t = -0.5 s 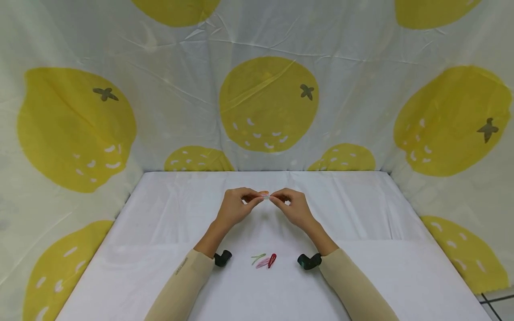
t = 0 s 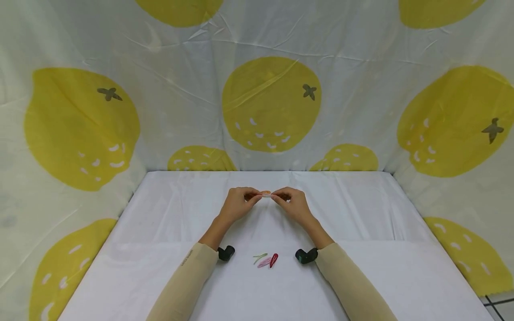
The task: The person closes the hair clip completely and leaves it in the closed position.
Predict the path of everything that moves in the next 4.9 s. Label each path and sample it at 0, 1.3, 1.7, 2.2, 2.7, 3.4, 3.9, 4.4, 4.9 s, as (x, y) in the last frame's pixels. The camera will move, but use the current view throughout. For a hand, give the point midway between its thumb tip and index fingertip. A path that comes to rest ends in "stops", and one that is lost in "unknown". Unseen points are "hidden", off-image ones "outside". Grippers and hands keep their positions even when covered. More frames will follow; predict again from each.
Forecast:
left hand: (256, 197) (255, 198) (254, 198) (254, 199) (252, 205) (249, 211) (249, 215) (249, 229) (252, 243)
right hand: (267, 196) (265, 198) (265, 198) (266, 199) (267, 202) (271, 207) (273, 214) (275, 229) (272, 245)

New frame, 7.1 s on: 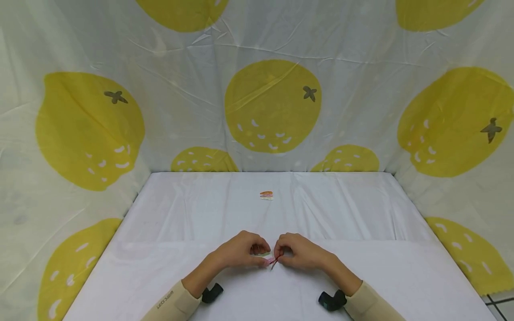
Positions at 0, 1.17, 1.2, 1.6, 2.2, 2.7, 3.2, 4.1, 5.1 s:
red hair clip: (275, 261) (273, 226) (274, 224) (271, 215) (269, 199) (270, 194) (270, 194) (270, 197) (271, 198)
left hand: (263, 261) (264, 230) (264, 228) (265, 219) (262, 201) stops
right hand: (272, 260) (273, 227) (273, 225) (271, 215) (267, 202) (268, 196) (269, 196) (270, 199) (270, 201)

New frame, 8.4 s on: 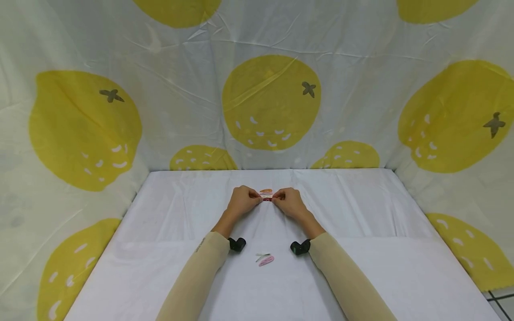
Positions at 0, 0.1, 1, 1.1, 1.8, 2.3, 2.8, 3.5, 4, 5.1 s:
light green hair clip: (263, 257) (263, 257) (263, 257) (263, 257) (263, 257) (263, 257) (263, 257) (263, 257) (264, 254) (267, 232)
left hand: (256, 199) (256, 199) (255, 202) (255, 203) (247, 213) (248, 229) (255, 244) (255, 257) (255, 257) (260, 235)
right hand: (267, 199) (268, 199) (270, 200) (271, 200) (275, 210) (274, 224) (269, 237) (262, 257) (261, 258) (264, 235)

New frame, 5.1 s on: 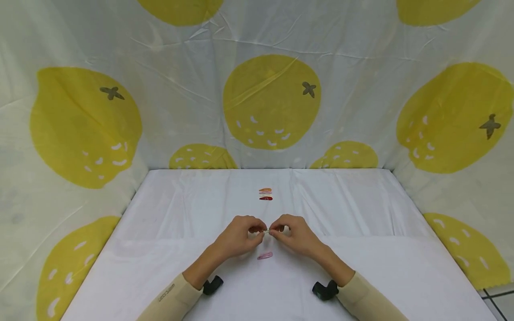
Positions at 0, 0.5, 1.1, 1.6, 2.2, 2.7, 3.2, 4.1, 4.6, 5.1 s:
light green hair clip: (267, 231) (269, 217) (269, 203) stops
left hand: (260, 234) (262, 220) (262, 206) (260, 202) stops
right hand: (264, 234) (266, 219) (268, 205) stops

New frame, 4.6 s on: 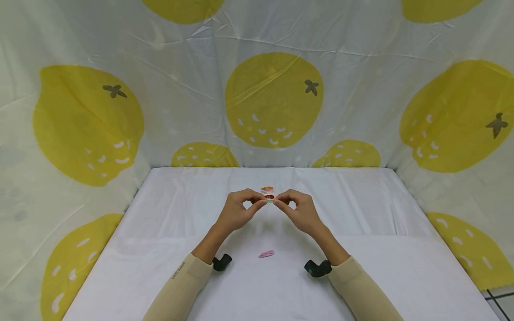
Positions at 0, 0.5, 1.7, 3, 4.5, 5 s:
left hand: (261, 203) (260, 201) (258, 197) (257, 201) (250, 205) (246, 204)

